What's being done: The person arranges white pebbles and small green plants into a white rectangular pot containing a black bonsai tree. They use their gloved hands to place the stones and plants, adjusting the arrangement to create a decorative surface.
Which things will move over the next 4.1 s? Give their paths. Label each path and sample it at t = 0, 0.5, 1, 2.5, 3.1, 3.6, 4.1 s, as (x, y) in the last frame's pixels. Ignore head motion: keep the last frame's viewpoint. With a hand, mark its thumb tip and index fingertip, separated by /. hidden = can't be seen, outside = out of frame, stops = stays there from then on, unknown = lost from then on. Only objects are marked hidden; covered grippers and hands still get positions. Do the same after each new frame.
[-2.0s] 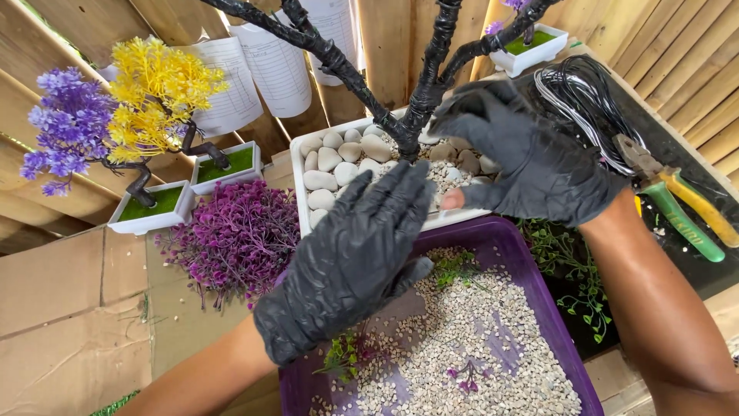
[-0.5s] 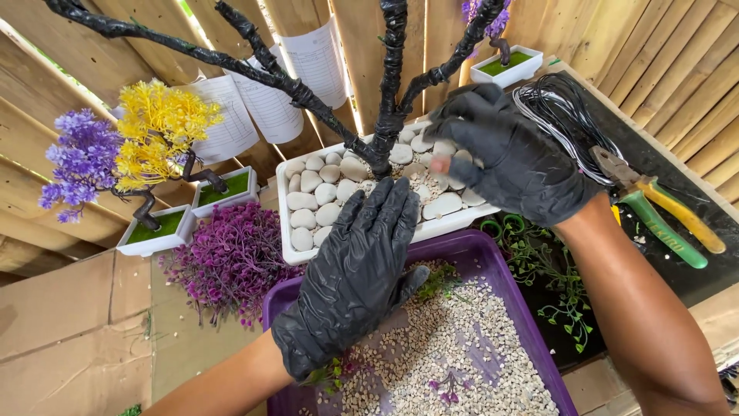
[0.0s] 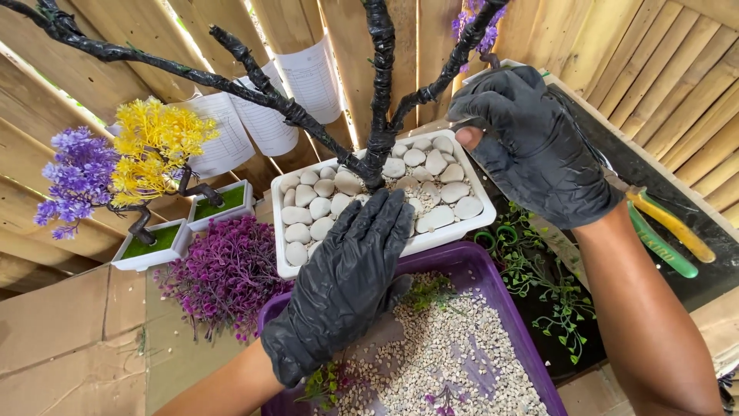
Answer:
left hand: (408, 264)/(410, 207) (419, 260)/(418, 203) (367, 274)/(351, 213) (390, 304)/(393, 216) (375, 277)/(359, 198) (340, 251)/(291, 162) (361, 290)/(355, 192)
right hand: (458, 125)/(449, 113) (452, 134)/(443, 128) (451, 149)/(444, 141) (431, 182)/(423, 168) (431, 183)/(429, 172) (438, 181)/(429, 165) (437, 187)/(423, 166)

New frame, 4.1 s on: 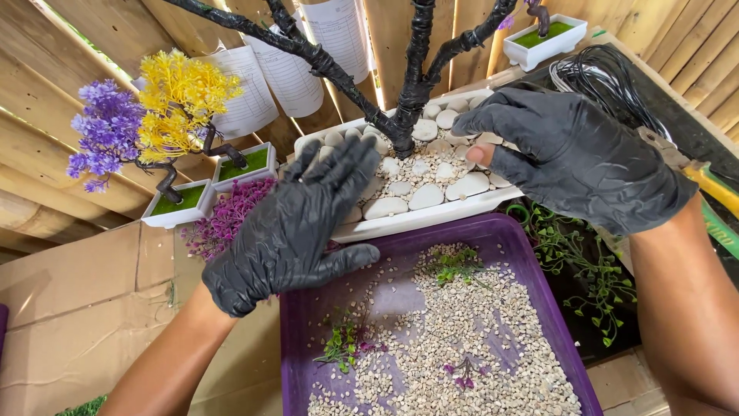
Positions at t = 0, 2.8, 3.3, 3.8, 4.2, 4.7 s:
left hand: (383, 256)/(381, 152) (397, 231)/(375, 167) (405, 243)/(405, 182) (408, 239)/(413, 183) (372, 246)/(367, 187) (402, 248)/(391, 174)
right hand: (471, 149)/(457, 127) (430, 184)/(392, 158) (488, 160)/(470, 117) (435, 233)/(426, 152) (437, 236)/(428, 148) (418, 236)/(395, 172)

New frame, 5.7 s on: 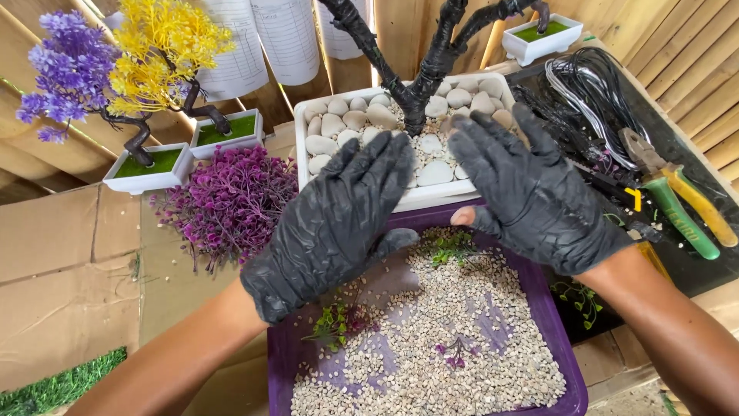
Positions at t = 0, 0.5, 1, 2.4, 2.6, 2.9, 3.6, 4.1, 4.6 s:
left hand: (418, 237)/(413, 155) (432, 244)/(412, 143) (387, 233)/(379, 160) (400, 223)/(404, 154) (374, 225)/(373, 159) (349, 231)/(348, 177) (436, 221)/(425, 151) (374, 217)/(360, 152) (424, 229)/(420, 150)
right hand: (453, 220)/(447, 136) (445, 227)/(441, 124) (459, 211)/(463, 130) (462, 190)/(429, 137) (459, 214)/(451, 139) (488, 221)/(487, 146) (452, 207)/(434, 137) (468, 213)/(472, 125) (434, 229)/(423, 145)

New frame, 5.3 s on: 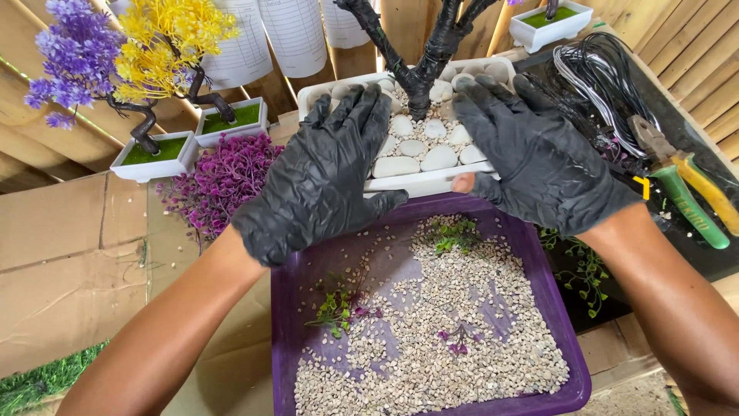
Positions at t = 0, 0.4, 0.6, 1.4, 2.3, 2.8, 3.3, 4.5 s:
handful of small beige gravel: hidden hidden hidden (419, 375) (418, 338) (372, 179) (326, 125) hidden
left hand: (410, 196)/(388, 99) (418, 206)/(400, 110) (395, 204)/(377, 119) (387, 212)/(373, 132) (376, 215)/(346, 118) (379, 213)/(315, 108) (369, 186)/(302, 112) (419, 175)/(383, 85)
right hand: (453, 187)/(456, 98) (430, 211)/(431, 118) (467, 237)/(460, 168) (410, 397)/(427, 388) (408, 339)/(413, 348) (364, 195)/(347, 200) (341, 110)/(319, 121) (470, 149)/(434, 134)

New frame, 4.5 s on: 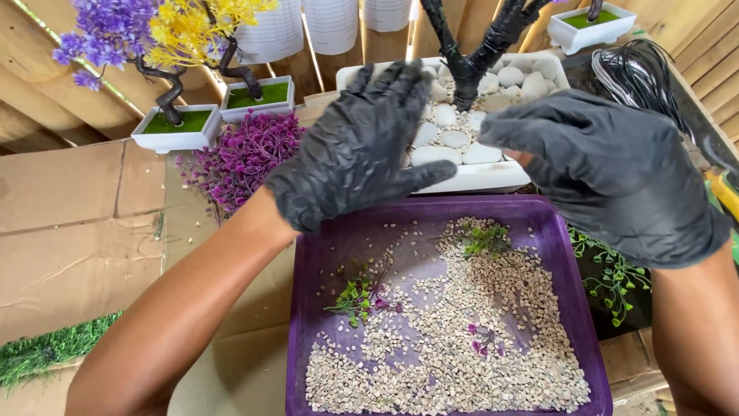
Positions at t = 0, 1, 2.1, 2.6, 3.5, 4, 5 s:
left hand: (455, 171)/(426, 72) (447, 133)/(427, 53) (401, 173)/(395, 79) (407, 182)/(396, 95) (399, 180)/(397, 93) (383, 188)/(384, 112) (373, 191)/(388, 125)
right hand: (520, 147)/(485, 128) (530, 177)/(506, 152) (491, 166)/(495, 138) (498, 169)/(495, 142) (506, 161)/(499, 138) stops

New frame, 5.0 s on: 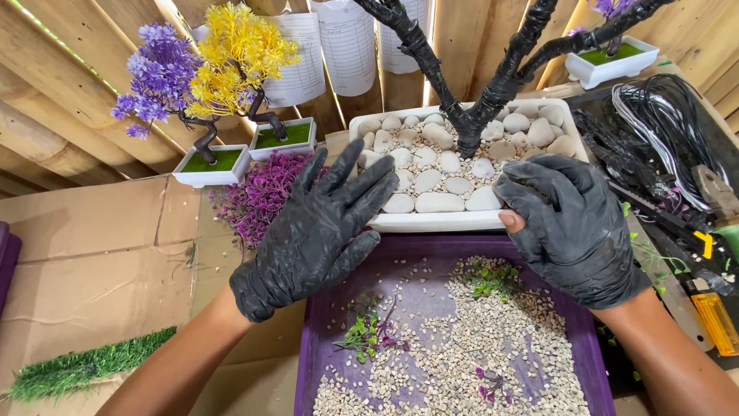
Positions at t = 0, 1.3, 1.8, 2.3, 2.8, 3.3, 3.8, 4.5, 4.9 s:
handful of small beige gravel: hidden hidden hidden hidden hidden hidden hidden (479, 358) (489, 382)
left hand: (379, 236)/(394, 175) (399, 249)/(409, 171) (422, 238)/(434, 162) (454, 187)/(462, 110) (449, 181)/(453, 122) (442, 182)/(452, 115) (424, 209)/(418, 124) (386, 184)/(374, 116) (375, 180)/(372, 118)
right hand: (506, 210)/(503, 188) (509, 212)/(508, 187) (506, 210)/(505, 188) (508, 211)/(506, 189) (509, 210)/(507, 187) (510, 211)/(507, 187) (515, 229)/(522, 198) (505, 399)/(478, 347) (476, 370)/(501, 376)

